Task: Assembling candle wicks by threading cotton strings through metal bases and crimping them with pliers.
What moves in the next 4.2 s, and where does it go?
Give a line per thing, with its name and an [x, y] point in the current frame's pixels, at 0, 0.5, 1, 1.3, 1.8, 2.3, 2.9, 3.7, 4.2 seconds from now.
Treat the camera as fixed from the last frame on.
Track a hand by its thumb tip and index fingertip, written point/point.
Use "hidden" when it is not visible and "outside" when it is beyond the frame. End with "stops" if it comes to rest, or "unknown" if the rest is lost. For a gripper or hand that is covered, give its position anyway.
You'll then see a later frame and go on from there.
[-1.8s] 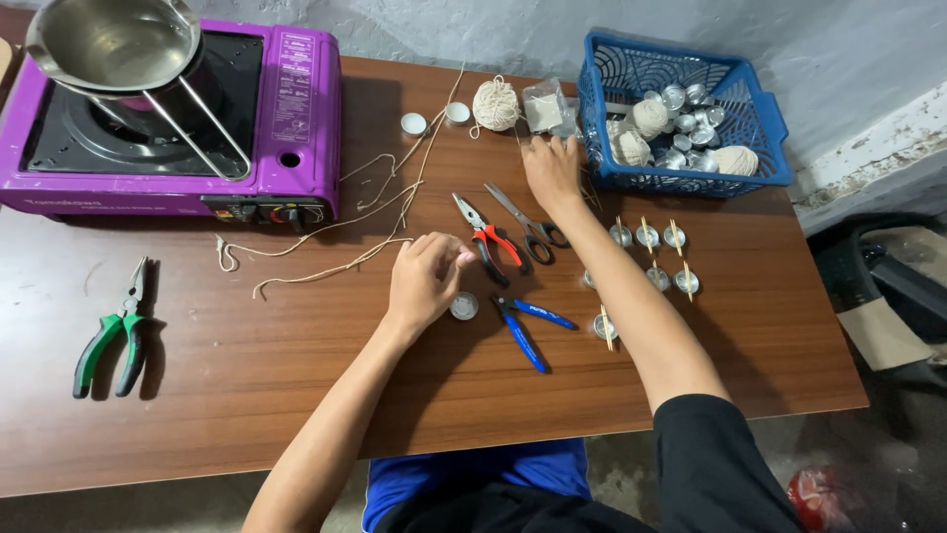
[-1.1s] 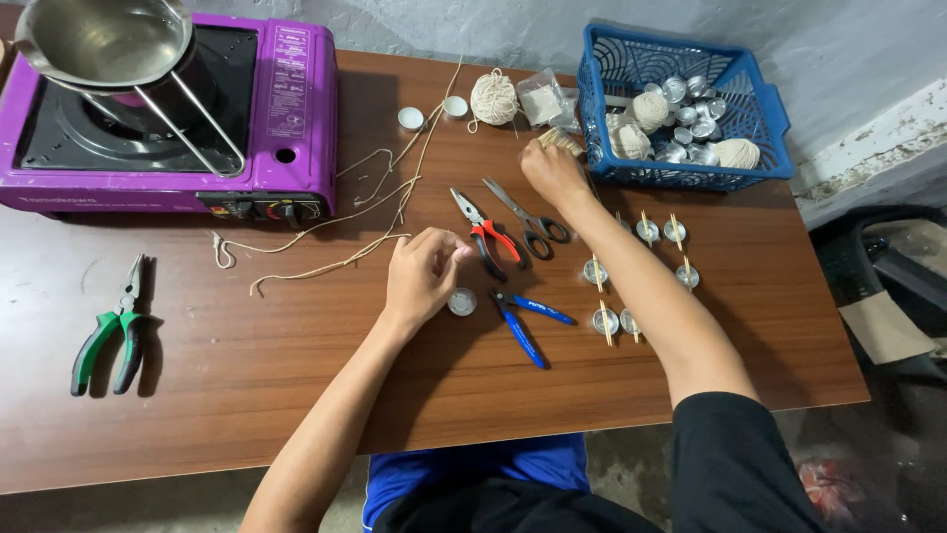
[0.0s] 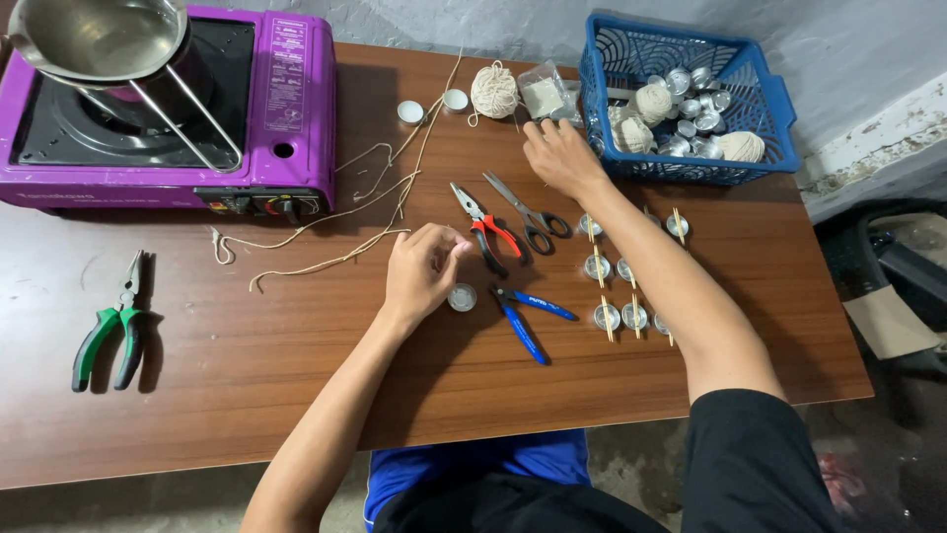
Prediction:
pair of wooden toothpicks: hidden [515, 160] [490, 249] [489, 252] [488, 259] [490, 238] [492, 250] stops
left hand: [466, 246]/[462, 247] [461, 233]/[454, 236] [491, 256]/[485, 256] [498, 259]/[490, 257] [496, 257]/[492, 254] [483, 244]/[481, 236] [495, 257]/[493, 247] stops
right hand: [532, 143]/[538, 151] [523, 142]/[525, 146] [498, 231]/[492, 231] [494, 239]/[492, 237] [491, 246]/[488, 241] [509, 249]/[500, 248] [502, 251]/[494, 244] stops

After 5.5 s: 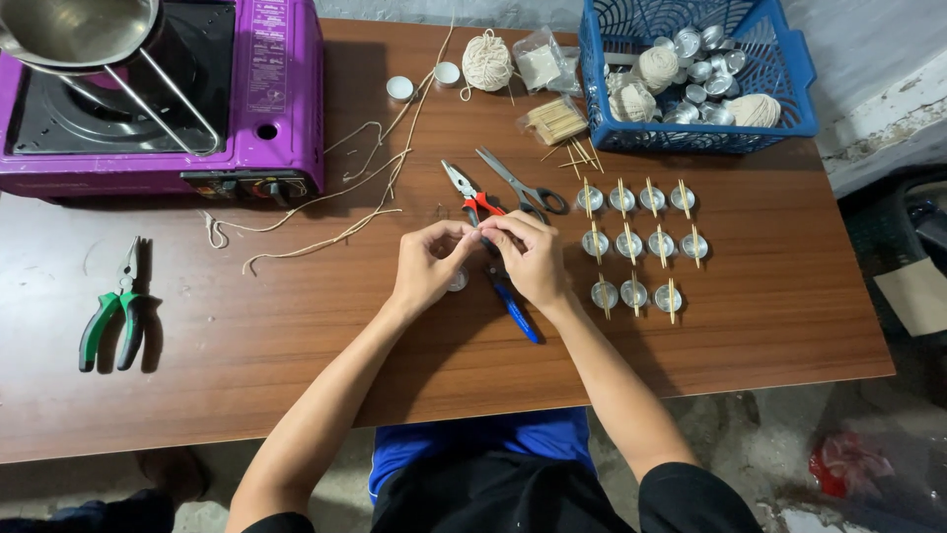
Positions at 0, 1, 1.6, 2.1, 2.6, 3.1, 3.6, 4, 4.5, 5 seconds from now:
left hand: [481, 236]/[480, 232] [478, 229]/[479, 230] [473, 228]/[474, 226] [472, 227]/[476, 232] [487, 238]/[481, 229] [457, 234]/[454, 232] [471, 234]/[469, 231] stops

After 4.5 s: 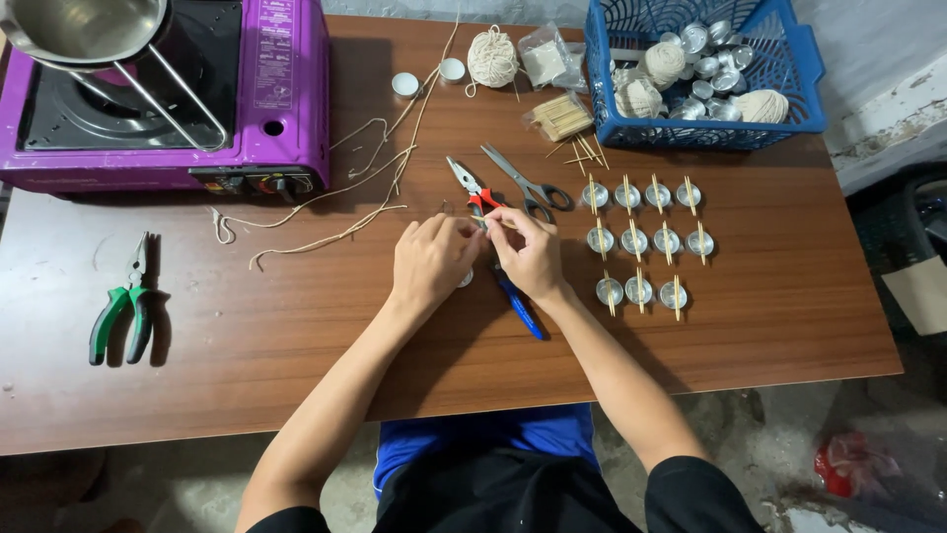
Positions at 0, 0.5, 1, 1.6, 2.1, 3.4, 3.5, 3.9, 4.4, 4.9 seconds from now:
pair of wooden toothpicks: [482, 221] [480, 226] [477, 232] [475, 241] [473, 241] [478, 249] [474, 252] [475, 255] [473, 257] [481, 239]
left hand: [477, 232]/[468, 229] [476, 232]/[471, 226] [472, 233]/[470, 230] [470, 243]/[472, 236] [471, 246]/[467, 235] [473, 253]/[458, 236] [475, 256]/[462, 238] [474, 262]/[465, 240] [472, 266]/[458, 238] [471, 250]/[457, 222]
right hand: [486, 219]/[484, 217] [484, 228]/[482, 227] [481, 234]/[483, 234] [480, 239]/[478, 240] [485, 245]/[476, 244] [477, 245]/[475, 251] [474, 250]/[472, 257] [480, 257]/[476, 258] [483, 258]/[472, 260] [483, 242]/[481, 238]

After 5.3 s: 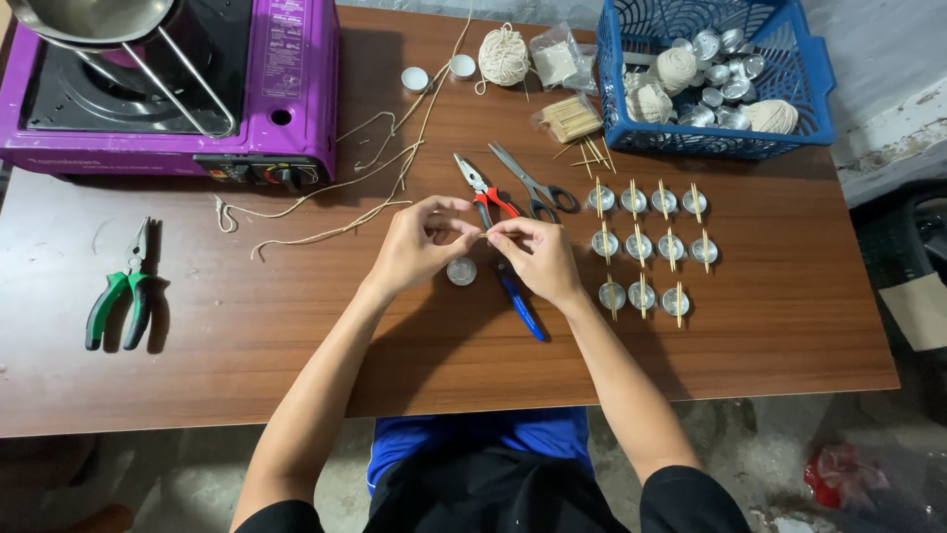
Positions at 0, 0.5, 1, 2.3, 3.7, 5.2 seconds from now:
pair of wooden toothpicks: [487, 234] [502, 240] [485, 225] [453, 192] stops
red-handled needle-nose pliers: [487, 197] [487, 197] [487, 197] [501, 219] stops
left hand: [472, 242]/[470, 215] [479, 245]/[469, 217] [484, 231]/[476, 207] [447, 200]/[441, 182] [457, 193]/[449, 180] [442, 186]/[445, 195]
right hand: [491, 236]/[487, 230] [487, 241]/[485, 235] [490, 229]/[488, 222] [517, 233]/[530, 251] [497, 231]/[499, 250] [507, 232]/[510, 256]

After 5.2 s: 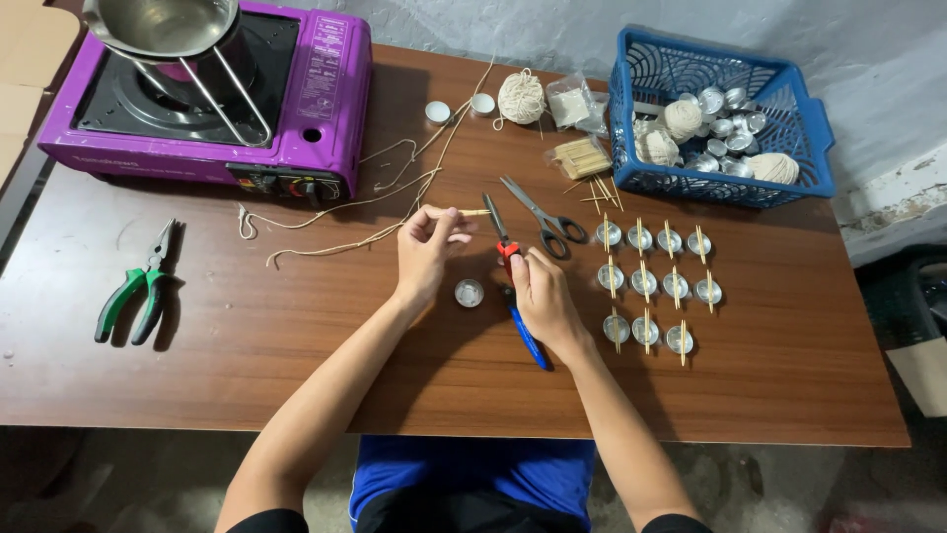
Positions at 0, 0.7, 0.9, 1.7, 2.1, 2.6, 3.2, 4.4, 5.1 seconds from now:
pair of wooden toothpicks: [469, 213] [464, 206] [471, 207] [474, 207] [434, 188] [445, 200] [450, 220] stops
red-handled needle-nose pliers: [509, 249] [510, 246] [503, 250] [499, 247] [527, 233] [515, 240] stops
black-handled scissors: [543, 218] [543, 218] [543, 218] [543, 218] [543, 218] [543, 218] [547, 218] [537, 221] [492, 255]
length of cotton string: [343, 249] [343, 249] [343, 249] [343, 249] [343, 249] [343, 249] [318, 255] [351, 238] [358, 232]
left hand: [457, 210]/[459, 218] [452, 204]/[449, 202] [461, 210]/[458, 207] [465, 212]/[463, 207] [421, 191]/[419, 186] [445, 203]/[438, 198] [404, 235]/[397, 221] [433, 205]/[435, 197] [474, 235]/[449, 222]
right hand: [517, 257]/[518, 282] [512, 256]/[515, 280] [505, 258]/[501, 280] [502, 253]/[497, 270] [517, 242]/[532, 257] [511, 251]/[526, 254] [545, 248]/[560, 220] [559, 249]/[524, 225] [482, 287]/[482, 272]

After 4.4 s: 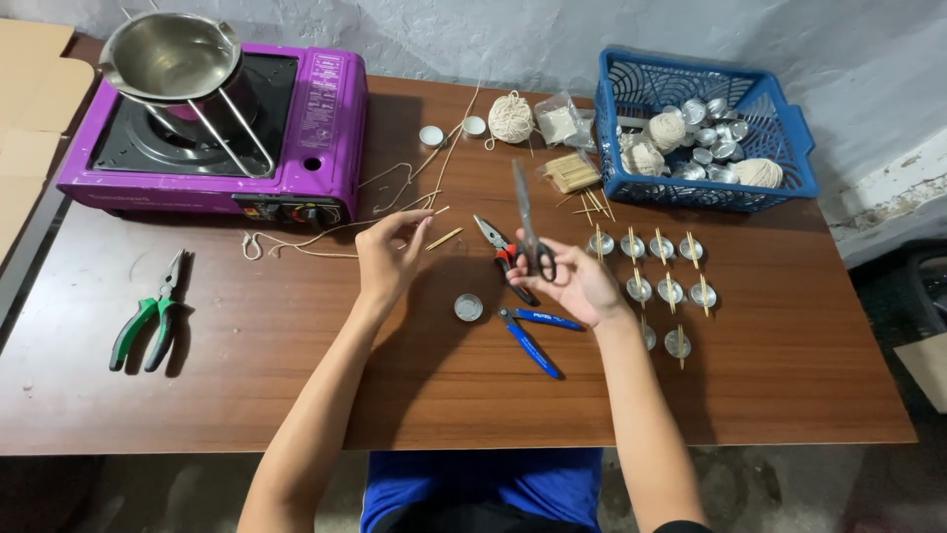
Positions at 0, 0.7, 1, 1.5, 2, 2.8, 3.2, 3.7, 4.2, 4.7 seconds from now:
pair of wooden toothpicks: [444, 238] [444, 238] [444, 238] [444, 238] [444, 238] [450, 242] [440, 222] [434, 208] [431, 209] [442, 229]
black-handled scissors: [528, 232] [488, 267] [486, 271] [484, 274] [536, 233] [536, 217] stops
left hand: [429, 222]/[431, 215] [470, 249]/[445, 238] [469, 251]/[443, 239] [465, 249]/[438, 237] [420, 236]/[419, 231] [441, 250]/[427, 245] [434, 237]/[422, 233] [432, 223]/[434, 218] [437, 223]/[437, 217] [449, 228]/[445, 222]
right hand: [552, 258]/[518, 237] [480, 298]/[480, 284] [474, 305]/[479, 295] [483, 306]/[486, 299] [538, 266]/[548, 243] [538, 244]/[548, 230] [488, 255]/[492, 256] [477, 262]/[483, 263] [479, 277]/[484, 273] [474, 254]/[469, 245]

